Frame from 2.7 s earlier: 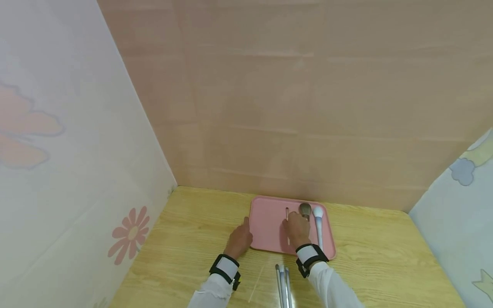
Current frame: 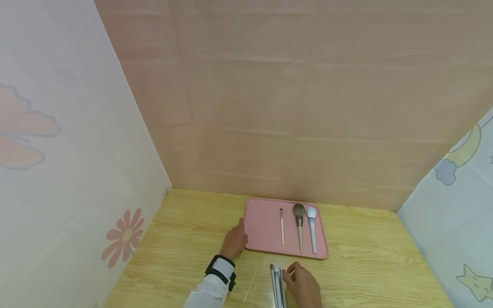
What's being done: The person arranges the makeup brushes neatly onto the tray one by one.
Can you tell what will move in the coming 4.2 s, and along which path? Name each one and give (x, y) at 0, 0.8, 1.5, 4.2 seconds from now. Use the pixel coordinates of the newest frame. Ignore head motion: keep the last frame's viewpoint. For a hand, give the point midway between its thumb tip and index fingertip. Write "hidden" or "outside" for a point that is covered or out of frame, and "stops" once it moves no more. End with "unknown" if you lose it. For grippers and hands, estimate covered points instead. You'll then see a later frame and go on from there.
right hand: (291, 277) (286, 295) (285, 297) (290, 298)

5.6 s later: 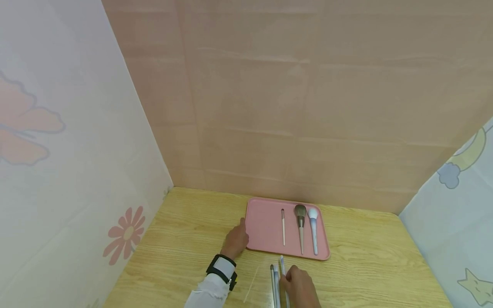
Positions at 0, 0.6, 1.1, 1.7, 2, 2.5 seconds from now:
thin lavender makeup brush: (285, 281) (284, 279) (283, 271) (282, 257) (282, 251) hidden
right hand: (290, 285) (287, 276) (286, 267) (285, 254) (285, 249) unknown

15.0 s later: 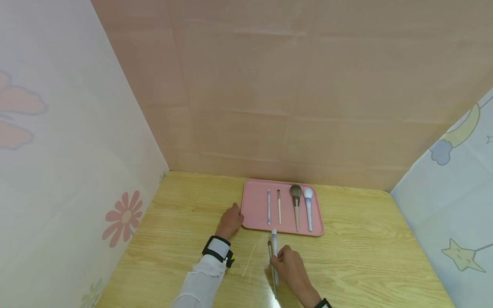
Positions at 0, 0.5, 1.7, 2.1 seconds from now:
lavender makeup brush with flat white bristles: (276, 257) (274, 243) (270, 221) hidden
right hand: (279, 263) (277, 248) (274, 226) unknown

